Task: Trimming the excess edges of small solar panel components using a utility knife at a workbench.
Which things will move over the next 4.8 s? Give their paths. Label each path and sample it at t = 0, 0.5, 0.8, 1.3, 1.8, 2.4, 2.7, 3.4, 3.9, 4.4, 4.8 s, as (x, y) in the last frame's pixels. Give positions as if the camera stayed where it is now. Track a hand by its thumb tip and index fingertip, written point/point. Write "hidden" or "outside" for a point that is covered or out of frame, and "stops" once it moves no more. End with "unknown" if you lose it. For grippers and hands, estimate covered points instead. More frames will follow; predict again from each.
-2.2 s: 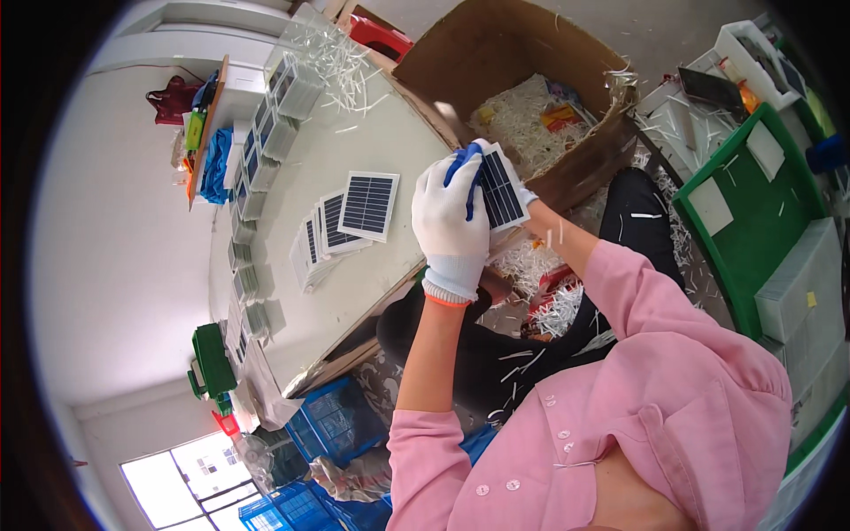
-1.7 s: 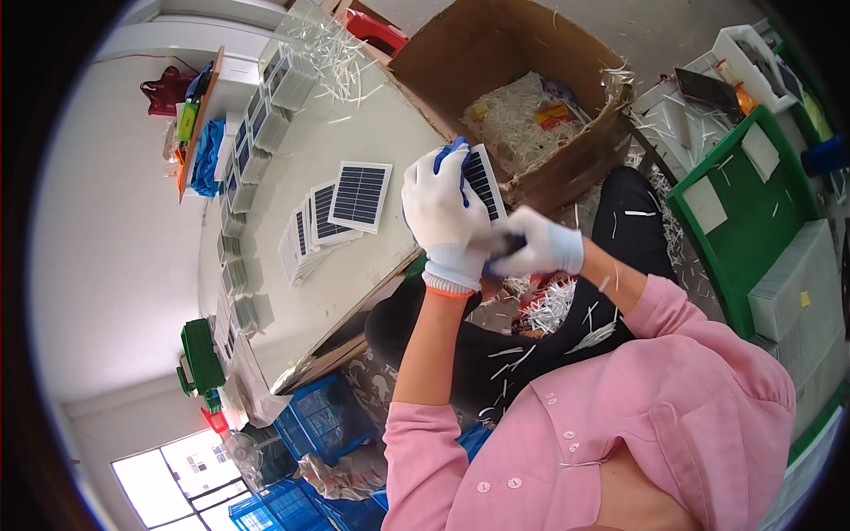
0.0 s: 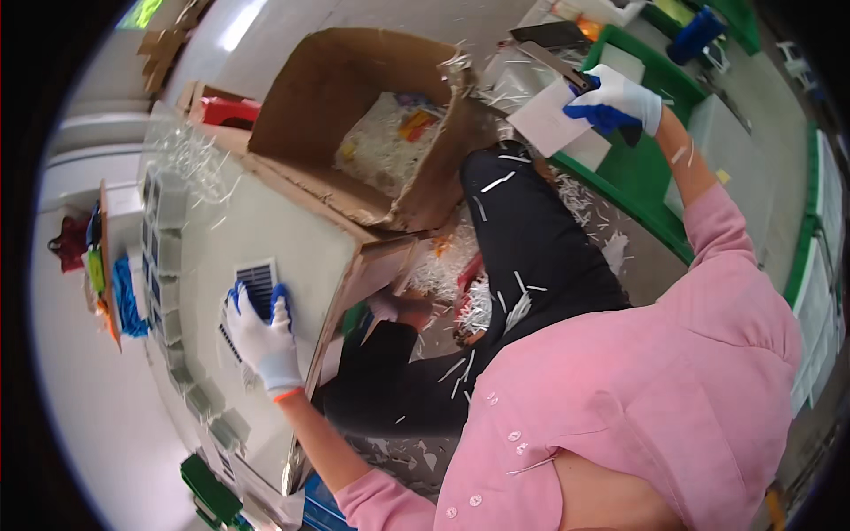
utility knife: (579, 84) (582, 95) (412, 200) (422, 311) (320, 184) (422, 271) (424, 272) (431, 272) (431, 291) (430, 309) (431, 271)
small solar panel: (549, 118) (585, 144) stops
small solar panel: (256, 291) (303, 257) (337, 234) (336, 230) (338, 238) (340, 234) (342, 220) (345, 231) (333, 241) (346, 241) (346, 222)
left hand: (276, 286)/(238, 278) (317, 278)/(298, 254) (350, 249)/(327, 220) (335, 234)/(315, 208) (348, 233)/(319, 208) (340, 237)/(317, 214) (350, 234)/(321, 209) (346, 244)/(326, 213) (337, 240)/(308, 217) (345, 247)/(338, 209) (344, 235)/(320, 210)
right hand: (562, 114)/(573, 112) (567, 115)/(572, 110) (403, 230)/(405, 220) (420, 304)/(414, 297) (332, 206)/(332, 203) (412, 287)/(409, 274) (339, 222)/(342, 203) (419, 287)/(414, 276) (349, 219)/(345, 213) (426, 307)/(424, 298) (342, 217)/(342, 197)

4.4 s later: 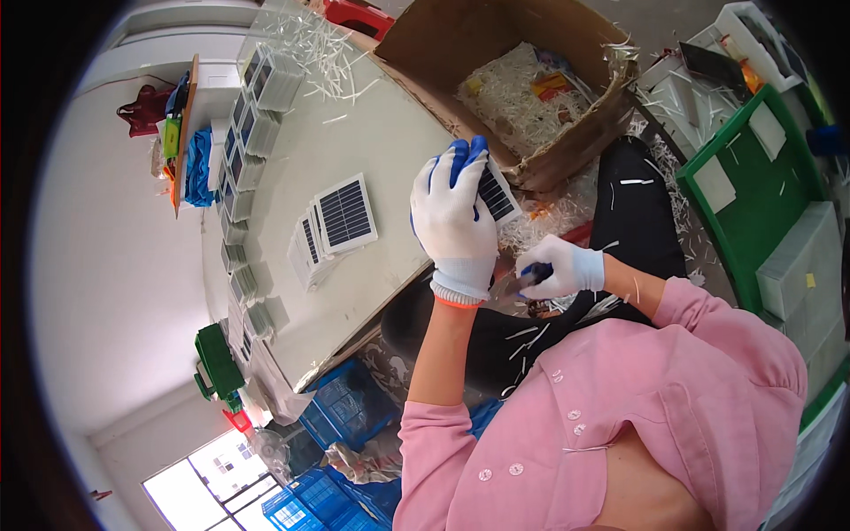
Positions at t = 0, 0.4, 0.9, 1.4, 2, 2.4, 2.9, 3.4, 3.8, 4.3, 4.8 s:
utility knife: (525, 279) (544, 246) (575, 191) (743, 154) (695, 134) (522, 159) (517, 179) (521, 165) (535, 213) (531, 282) (448, 99)
small solar panel: (485, 192) (488, 174) (509, 176) (718, 178) (716, 183) stops
small solar panel: (344, 214) (344, 214) (344, 214) (363, 195) (452, 192) (498, 166) (490, 165) (475, 180) (485, 176) (487, 173) (493, 171)
left hand: (471, 193)/(478, 154) (473, 181)/(457, 147) (432, 177)/(389, 147) (377, 204)/(377, 170) (451, 203)/(432, 171) (478, 158)/(472, 126) (474, 161)/(457, 134) (463, 175)/(442, 143) (468, 171)/(460, 142) (462, 170)/(456, 138) (483, 170)/(464, 135)
right hand: (522, 276)/(522, 266) (464, 157)/(469, 138) (563, 179)/(548, 148) (733, 172)/(742, 173) (677, 166)/(676, 153) (493, 190)/(498, 181) (488, 181)/(496, 159) (495, 182)/(494, 179) (516, 240)/(516, 236) (529, 278)/(530, 272) (462, 148)/(470, 137)

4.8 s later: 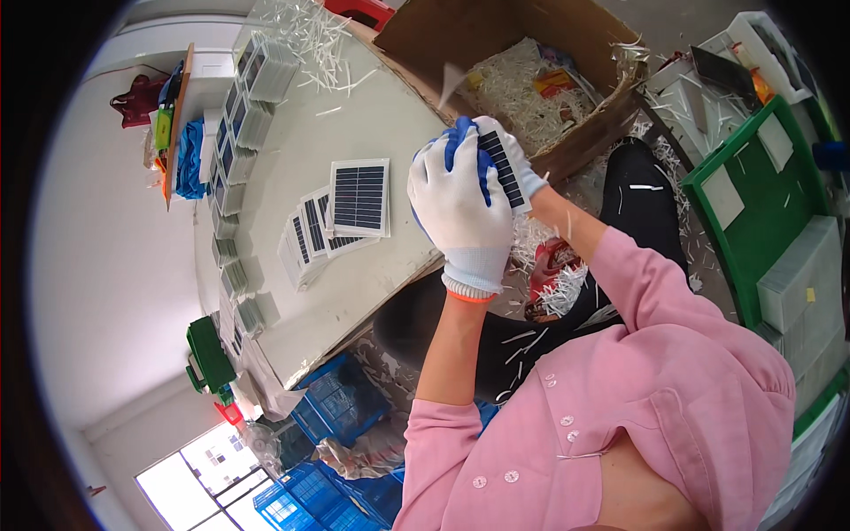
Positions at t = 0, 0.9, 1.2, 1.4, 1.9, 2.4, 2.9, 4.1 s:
utility knife: (449, 96) (521, 193) (465, 109) (515, 171) (527, 200) (525, 185) (752, 162) (522, 258)
small solar panel: (495, 174) (483, 172) (486, 176) (482, 177) (486, 171) (482, 170) (728, 187) (718, 201)
small solar panel: (359, 198) (359, 198) (359, 198) (359, 198) (359, 198) (359, 198) (353, 197) (487, 175)
left hand: (484, 172)/(466, 135) (469, 175)/(447, 143) (471, 173)/(439, 135) (464, 182)/(449, 145) (469, 179)/(450, 142) (457, 178)/(446, 133) (379, 206)/(343, 172) (468, 176)/(460, 144)
right hand: (462, 147)/(470, 136) (487, 194)/(493, 170) (461, 145)/(459, 138) (496, 197)/(492, 190) (499, 201)/(504, 177) (501, 179)/(489, 141) (742, 181)/(746, 180) (522, 264)/(527, 256)

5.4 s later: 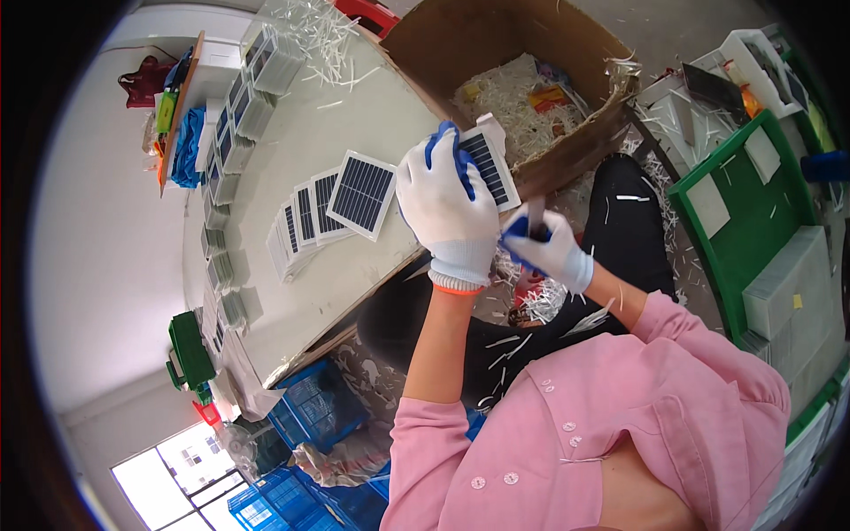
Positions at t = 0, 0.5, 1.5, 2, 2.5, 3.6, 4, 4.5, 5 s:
utility knife: (537, 222) (519, 218) (515, 164) (515, 160) (527, 193) (563, 213) (528, 210) (526, 180) (515, 250)
small solar panel: (482, 170) (483, 169) (481, 168) (481, 171) (481, 168) (487, 183) (469, 185) (478, 182) (486, 176)
left hand: (463, 163)/(453, 131) (467, 168)/(454, 134) (472, 163)/(453, 128) (459, 177)/(447, 143) (470, 172)/(444, 138) (467, 179)/(454, 147) (450, 191)/(447, 157) (452, 187)/(451, 149) (457, 180)/(458, 143)
right hand: (502, 246)/(506, 234) (503, 246)/(493, 231) (475, 161)/(481, 142) (491, 190)/(488, 185) (483, 194)/(496, 164) (538, 191)/(534, 158) (515, 232)/(503, 212) (499, 201)/(499, 190) (515, 265)/(512, 258)

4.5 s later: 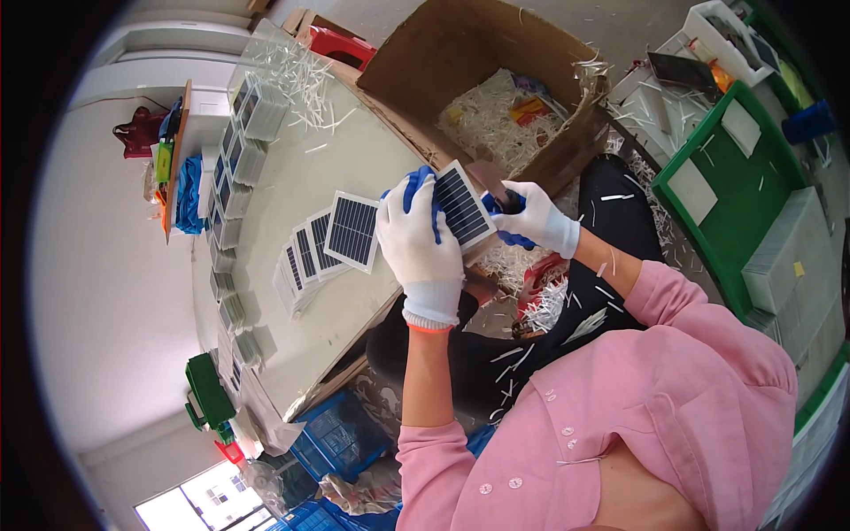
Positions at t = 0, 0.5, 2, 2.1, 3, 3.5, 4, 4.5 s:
utility knife: (505, 198) (504, 266) (705, 173) (712, 178) (705, 181) (541, 193) (527, 181) (484, 174)
small solar panel: (457, 207) (464, 200) (659, 158) (667, 160) (682, 182) (689, 194) stops
small solar panel: (352, 231) (352, 231) (352, 231) (352, 231) (352, 231) (343, 241) (446, 203) (456, 192)
left hand: (433, 215)/(427, 180) (437, 208)/(433, 173) (566, 242)/(562, 228) (561, 239)/(561, 224) (419, 239)/(389, 210) (347, 233)/(330, 210) (444, 204)/(422, 171) (435, 188)/(429, 158)
right hand: (482, 222)/(481, 211) (506, 280)/(502, 274) (682, 180)/(698, 202) (688, 183)/(703, 205) (695, 177)/(685, 176) (547, 212)/(528, 213) (516, 196)/(509, 193) (473, 207)/(475, 206)

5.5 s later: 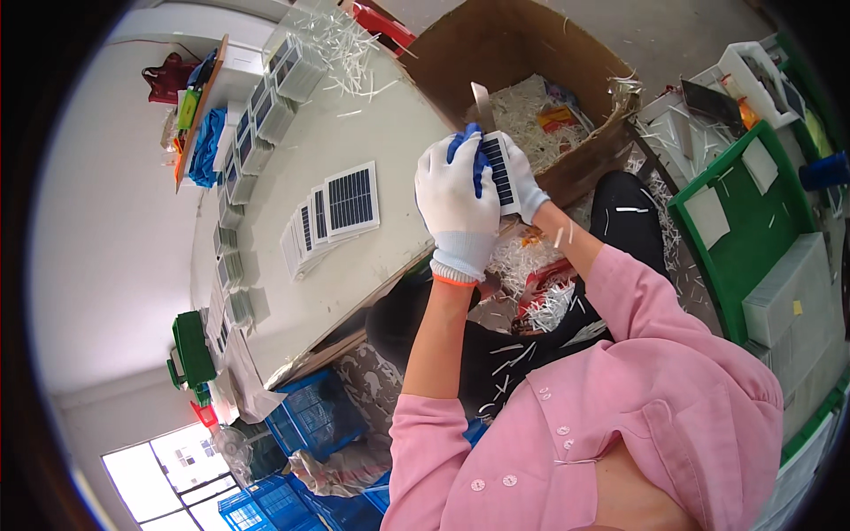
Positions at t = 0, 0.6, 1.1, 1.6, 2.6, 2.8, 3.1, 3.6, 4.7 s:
utility knife: (485, 115) (514, 278) (477, 119) (521, 268) (513, 268) (541, 194) (592, 181) (681, 164) (539, 187)
small solar panel: (489, 175) (491, 176) (490, 181) (489, 176) (489, 175) (488, 173) (503, 173) (622, 177) (710, 215)
small solar panel: (351, 199) (351, 199) (351, 199) (351, 199) (351, 199) (351, 199) (351, 199) (352, 190) (479, 184)
left hand: (485, 171)/(474, 136) (472, 171)/(460, 142) (488, 175)/(467, 140) (474, 177)/(464, 145) (473, 180)/(462, 147) (472, 181)/(457, 146) (483, 183)/(473, 145) (372, 187)/(333, 173) (476, 189)/(463, 155)
right hand: (475, 157)/(477, 148) (506, 270)/(505, 260) (473, 160)/(474, 152) (512, 268)/(511, 259) (511, 266)/(510, 260) (511, 224)/(515, 200) (462, 169)/(467, 148) (648, 184)/(649, 172) (518, 208)/(521, 206)

